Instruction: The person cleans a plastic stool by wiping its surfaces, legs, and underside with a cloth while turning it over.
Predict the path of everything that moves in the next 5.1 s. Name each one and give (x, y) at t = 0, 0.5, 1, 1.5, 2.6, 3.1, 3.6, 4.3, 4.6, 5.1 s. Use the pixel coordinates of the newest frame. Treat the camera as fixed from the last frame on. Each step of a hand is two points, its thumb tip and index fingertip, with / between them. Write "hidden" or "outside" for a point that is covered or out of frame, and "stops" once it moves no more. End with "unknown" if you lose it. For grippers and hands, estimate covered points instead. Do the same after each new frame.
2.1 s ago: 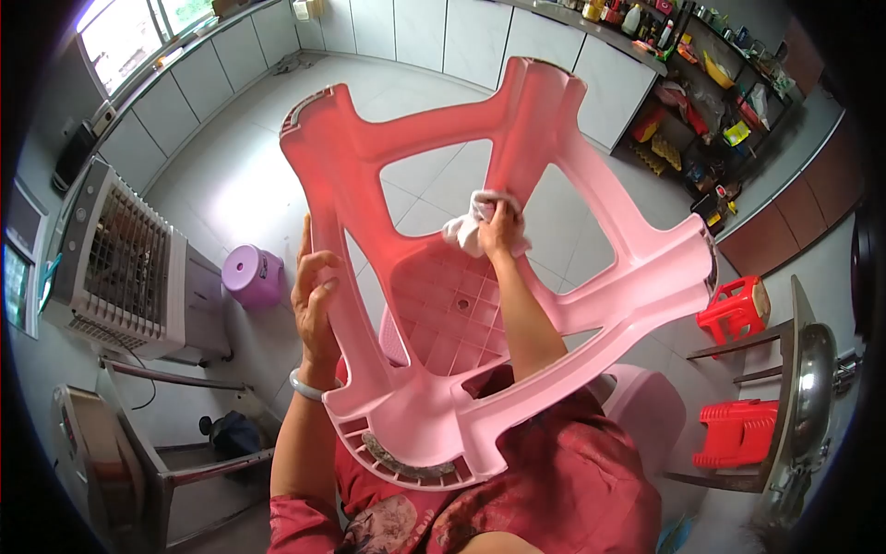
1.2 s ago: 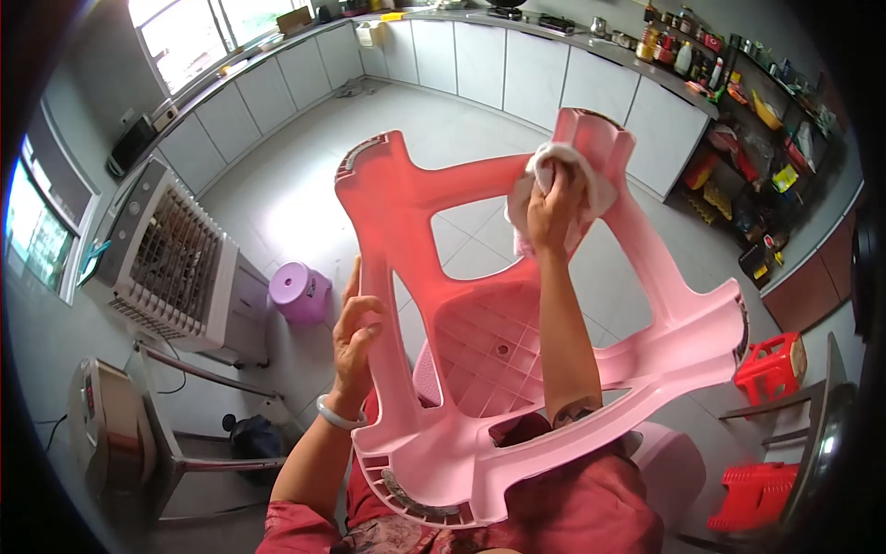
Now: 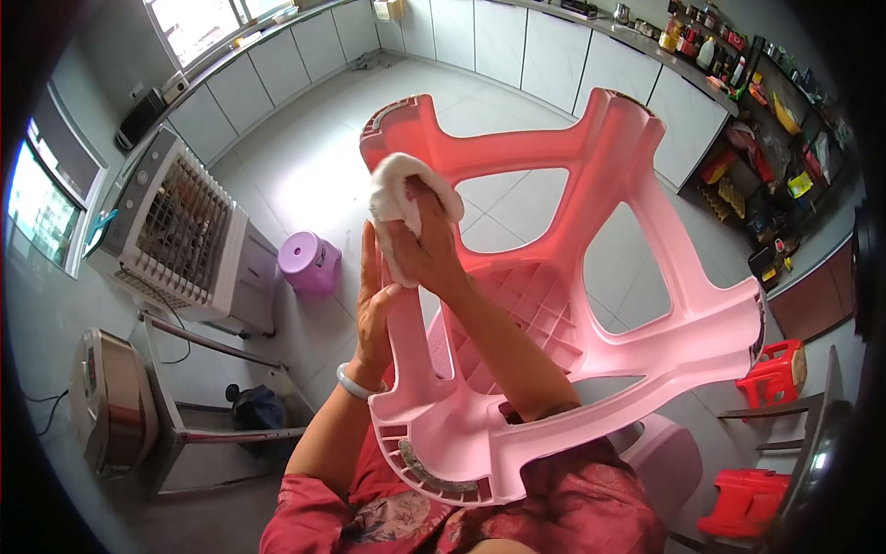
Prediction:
pink plastic stool: (523, 302) (520, 317) (527, 314) (527, 319) (519, 322) (517, 311) (534, 314) (520, 339) (516, 332) (511, 333)
white and pink cloth: (407, 201) (418, 289) (457, 385) (449, 277) (531, 258) (540, 272) (507, 284) (480, 357) (495, 363) (447, 372)
left hand: (392, 285)/(372, 224) (373, 281)/(382, 230) (395, 282)/(388, 221) (394, 285)/(397, 223) (395, 285)/(404, 233) (402, 294)/(414, 248) (401, 289)/(415, 247) (379, 234)/(388, 209) (360, 333)/(361, 324) (457, 441)/(463, 418)
right hand: (390, 226)/(396, 183) (419, 309)/(412, 261) (509, 410)/(462, 389) (446, 271)/(450, 249) (541, 252)/(553, 244) (515, 270)/(520, 256) (464, 312)/(457, 298) (489, 363)/(487, 342) (506, 359)/(511, 342) (453, 373)/(457, 357)

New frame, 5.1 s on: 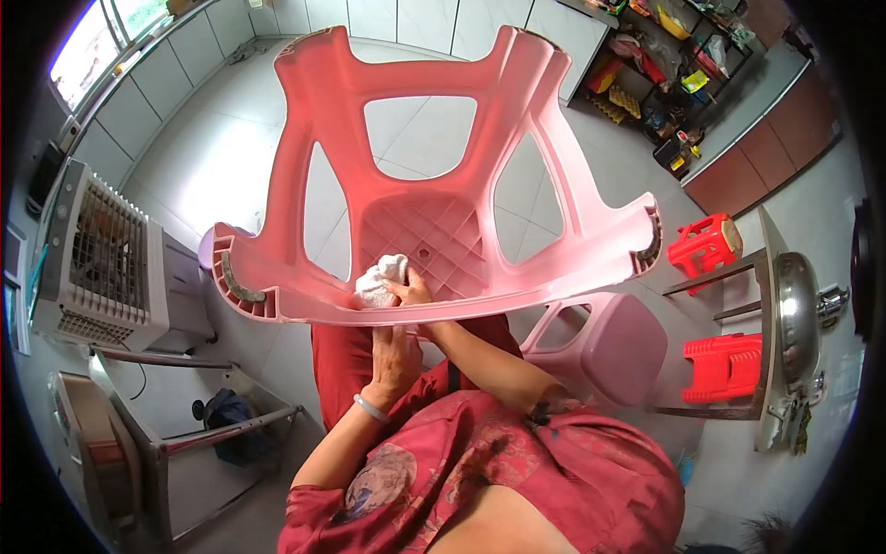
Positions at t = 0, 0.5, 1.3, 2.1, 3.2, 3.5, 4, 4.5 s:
pink plastic stool: (424, 215) (428, 214) (421, 228) (423, 212) (400, 213) (396, 214) (395, 229) (398, 227)
white and pink cloth: (379, 281) (414, 286) (400, 308) (512, 103) (498, 94) (467, 175) (456, 263) (449, 281)
left hand: (410, 338)/(406, 308) (430, 309)/(423, 280) (431, 309)/(416, 295) (531, 103)/(539, 82) (524, 101)/(516, 71) (485, 175)/(477, 155) (472, 248)/(469, 246) (475, 252)/(470, 253)
right hand: (385, 279)/(385, 266) (453, 335)/(446, 324) (564, 164)/(563, 130) (563, 170)/(560, 131) stops

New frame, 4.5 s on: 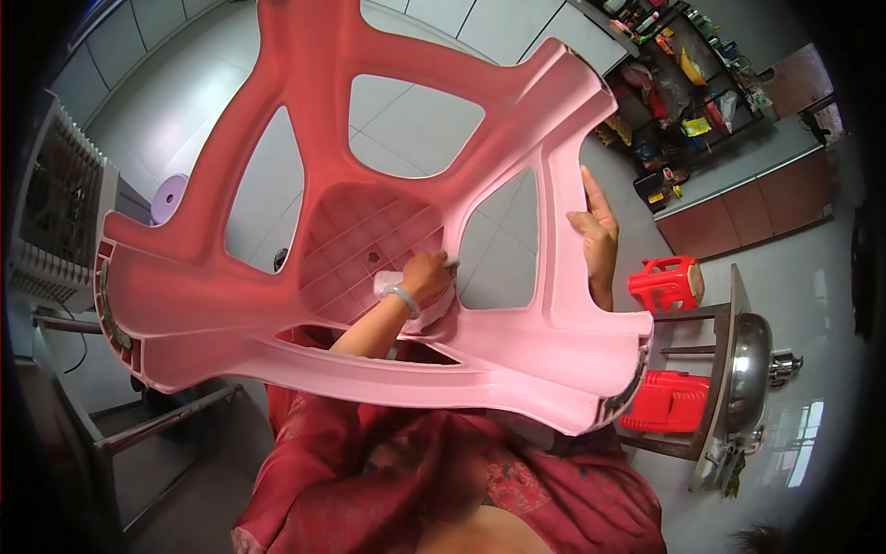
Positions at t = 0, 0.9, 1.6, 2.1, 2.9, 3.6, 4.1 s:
pink plastic stool: (377, 235) (379, 232) (385, 237) (374, 265) (367, 276) (366, 283) (367, 286)
white and pink cloth: (415, 291) (539, 142) (570, 293) (534, 324) (418, 228) (434, 295) (515, 340)
left hand: (450, 265)/(443, 264) (575, 155)/(576, 122) (565, 305)/(590, 284) (507, 361)/(538, 353) (424, 228)/(427, 210) (468, 320)/(464, 314) (501, 359)/(522, 347)
right hand: (574, 215)/(579, 170) (593, 186)/(580, 166) (579, 198)/(578, 170) (562, 188)/(562, 156) (553, 181)/(551, 148) (553, 182)/(554, 149) (554, 189)/(551, 154)

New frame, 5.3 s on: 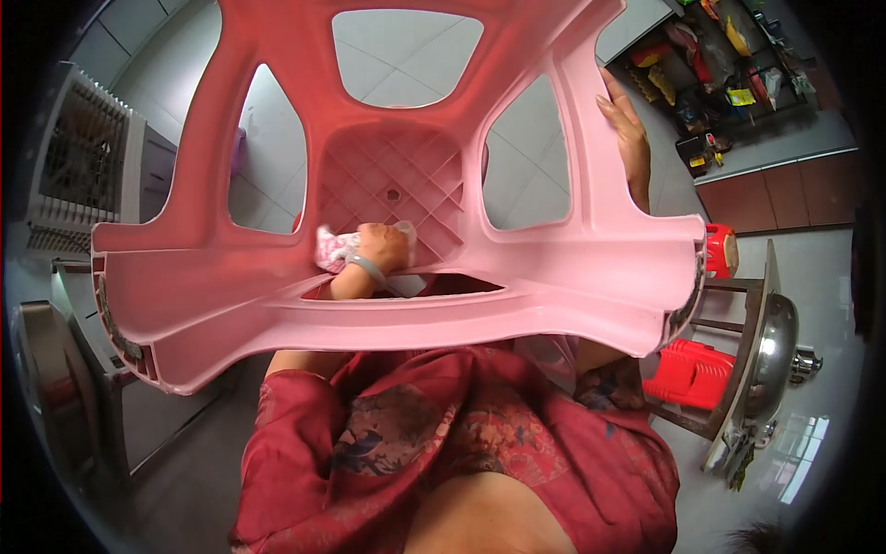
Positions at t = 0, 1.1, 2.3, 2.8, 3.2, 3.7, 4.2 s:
pink plastic stool: (395, 194) (397, 192) (352, 158) (365, 156) (370, 158) (358, 163) (359, 162)
white and pink cloth: (357, 249) (338, 230) (350, 154) (340, 174) (333, 214) (329, 199) (250, 223)
left hand: (407, 253)/(398, 250) (399, 271)/(402, 252) (151, 357)/(142, 327) (150, 379)/(144, 338) (161, 388)/(151, 342) (182, 399)/(131, 348) (166, 368)/(140, 336)
right hand: (600, 99)/(600, 68) (578, 197)/(577, 171) (345, 164)/(344, 140) (338, 178)/(338, 164) (329, 201)/(326, 188) (322, 216)/(319, 206) (282, 227)/(244, 196)

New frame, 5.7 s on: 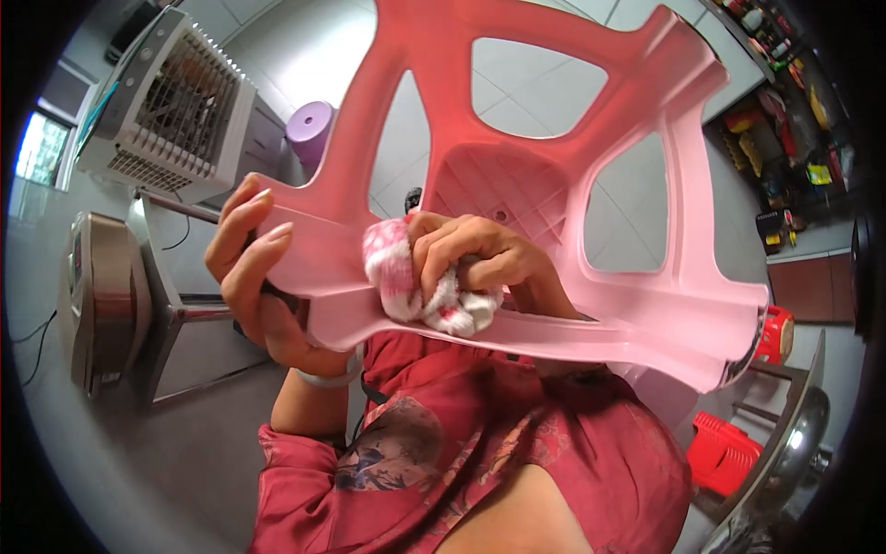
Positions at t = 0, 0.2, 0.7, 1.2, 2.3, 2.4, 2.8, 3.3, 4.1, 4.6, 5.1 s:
pink plastic stool: (504, 201) (521, 205) (544, 218) (539, 225) (534, 159) (535, 154) (533, 156) (540, 167) (521, 164) (522, 175) (522, 183)
white and pink cloth: (422, 280) (480, 315) (463, 300) (565, 370) (574, 262) (578, 255) (585, 252) (576, 273) (575, 256) (719, 353) (589, 294)
left hand: (267, 301)/(280, 230) (272, 308)/(279, 228) (260, 254)/(275, 185) (296, 271)/(257, 238) (379, 329)/(281, 151) (398, 338)/(291, 162) (367, 341)/(356, 271) (324, 295)/(372, 241) (399, 307)/(419, 286) (446, 337)/(468, 299) (467, 353)/(477, 292)
right hand: (470, 291)/(431, 297) (518, 302)/(484, 313) (492, 292)/(472, 271) (631, 290)/(623, 277) (593, 241)/(582, 239) (591, 236)/(580, 235) (588, 235)/(576, 237) (585, 242)/(574, 246) (589, 239)/(579, 247) (739, 370)/(746, 355) (568, 293)/(559, 271)

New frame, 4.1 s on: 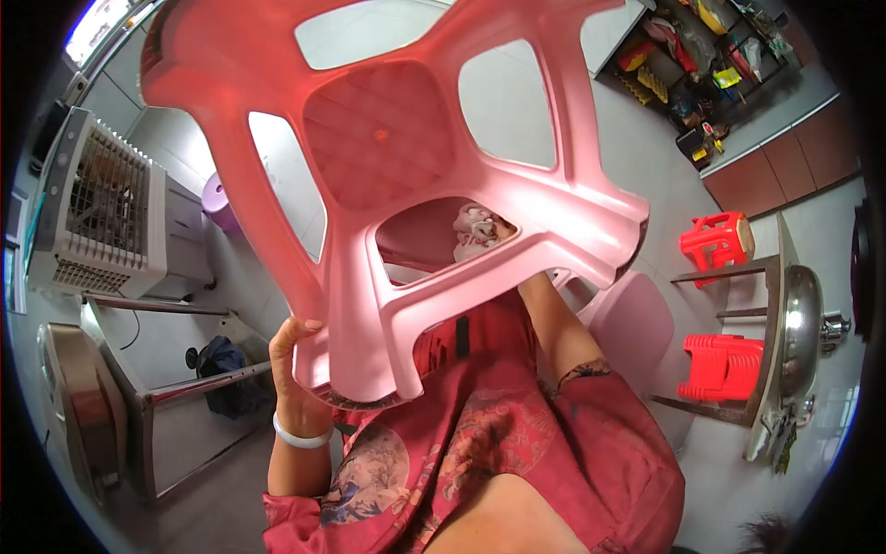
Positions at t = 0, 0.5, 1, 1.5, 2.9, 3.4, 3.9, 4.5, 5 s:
pink plastic stool: (388, 163) (377, 171) (384, 179) (390, 177) (391, 164) (402, 164) (370, 170) (394, 162) (412, 161)
white and pink cloth: (479, 231) (661, 268) (492, 260) (504, 242) (469, 186) (455, 189) (402, 262) (533, 267) (569, 106)
left hand: (307, 326)/(321, 303) (356, 341)/(366, 301) (383, 351)/(380, 293) (384, 345)/(390, 301) (384, 359)/(383, 303) (385, 363)/(377, 295) (381, 363)/(389, 315) (375, 346)/(384, 308) (385, 358)/(390, 309)
right hand: (487, 211)/(480, 222) (689, 277)/(692, 260) (473, 265)/(454, 249) (513, 248)/(500, 236) (457, 187)/(454, 182) (422, 184)/(429, 172) (383, 263)/(369, 255) (548, 271)/(523, 262) (575, 99)/(570, 64)

